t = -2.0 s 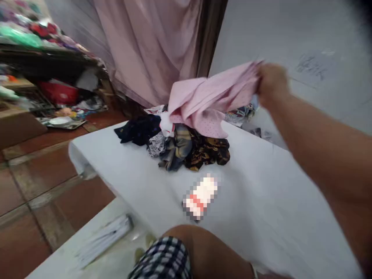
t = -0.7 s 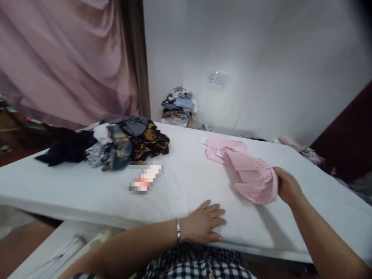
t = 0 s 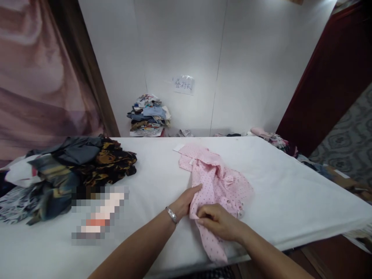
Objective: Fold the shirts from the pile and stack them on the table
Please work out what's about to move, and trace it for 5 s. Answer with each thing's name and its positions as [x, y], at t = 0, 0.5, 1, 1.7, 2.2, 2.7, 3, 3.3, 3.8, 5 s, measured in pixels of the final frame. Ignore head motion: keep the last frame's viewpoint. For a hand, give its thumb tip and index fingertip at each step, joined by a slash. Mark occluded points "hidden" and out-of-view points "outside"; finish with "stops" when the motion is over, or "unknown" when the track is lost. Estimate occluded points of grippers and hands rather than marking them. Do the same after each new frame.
pink dotted shirt: [215, 190] [206, 195] [193, 184] [193, 183] [179, 131] [193, 167] [196, 170] [193, 170] [192, 167] [196, 171]
left hand: [202, 183]/[207, 189] [190, 181]/[193, 184] [167, 184]/[168, 181] [165, 180]/[169, 175] [118, 92]/[139, 90] [197, 122]/[198, 129] [185, 171]/[178, 163] [178, 169]/[170, 165] [160, 131]/[157, 132] [166, 184]/[167, 185]
right hand: [201, 219]/[204, 224] [228, 179]/[228, 177] [240, 159]/[240, 156] [241, 181]/[239, 176] [293, 160]/[283, 151] [252, 167]/[253, 163] [241, 173]/[240, 168] [225, 171]/[225, 166] [242, 148]/[246, 146] [264, 180]/[260, 178]

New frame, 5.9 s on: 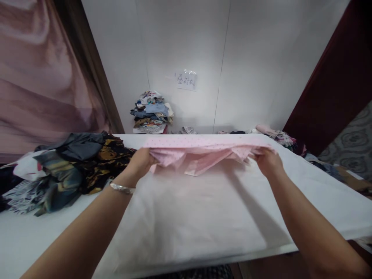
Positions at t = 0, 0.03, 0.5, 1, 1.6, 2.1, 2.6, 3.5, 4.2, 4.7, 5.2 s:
pink dotted shirt: [203, 149] [205, 145] [208, 145] [211, 145] [211, 156] [205, 161] [209, 171] [197, 172] [196, 175] [194, 175] [194, 171]
left hand: [154, 144]/[162, 145] [153, 137]/[163, 136] unknown
right hand: [257, 148]/[258, 146] [262, 142]/[263, 140] unknown

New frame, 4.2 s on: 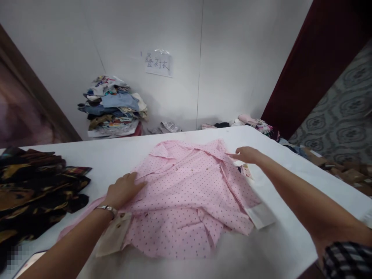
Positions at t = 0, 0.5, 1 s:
right hand: [233, 159]/[238, 162] [225, 129]/[226, 132] [238, 176]/[236, 170]

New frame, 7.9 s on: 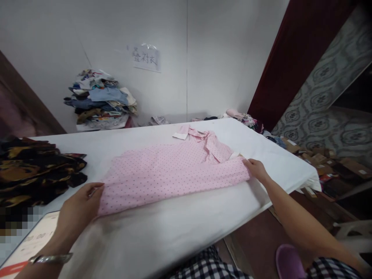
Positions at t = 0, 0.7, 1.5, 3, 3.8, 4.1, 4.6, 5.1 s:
pink dotted shirt: [171, 174] [171, 174] [169, 175] [181, 172] [182, 172] [183, 171] [182, 170] [180, 171]
right hand: [242, 162]/[245, 169] [224, 156]/[228, 159] [221, 149]/[220, 150] [233, 171]/[229, 167] [234, 172]/[230, 169] [233, 173]/[230, 170] [236, 180]/[234, 180] [218, 168]/[215, 165]

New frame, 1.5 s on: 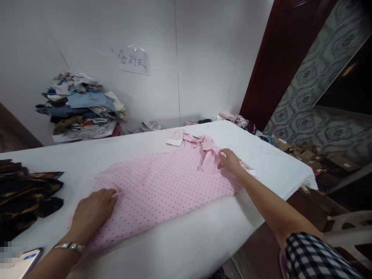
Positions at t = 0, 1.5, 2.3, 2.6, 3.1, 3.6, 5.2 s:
pink dotted shirt: [166, 188] [178, 184] [180, 184] [181, 183] [180, 182] [178, 183] [187, 184]
left hand: [116, 195]/[116, 194] [180, 153]/[183, 157] [139, 172]/[143, 171] [103, 195]/[111, 195] [84, 248]/[96, 245] [108, 212]/[112, 205] [83, 252]/[100, 241]
right hand: [220, 155]/[219, 156] [234, 178]/[229, 174] [235, 179]/[231, 176] [235, 180]/[231, 177] [239, 189]/[236, 188] [220, 177]/[216, 174] unknown

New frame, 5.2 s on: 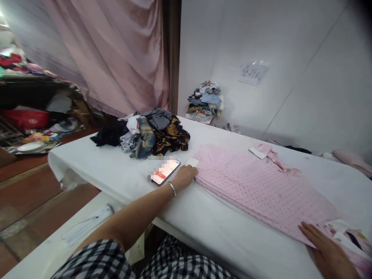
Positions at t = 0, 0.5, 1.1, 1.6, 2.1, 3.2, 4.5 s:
pink dotted shirt: [262, 190] [245, 185] [231, 189] [227, 189] hidden [245, 191] [247, 194]
left hand: [193, 174]/[198, 175] [182, 178]/[193, 174] [204, 184]/[209, 172] unknown

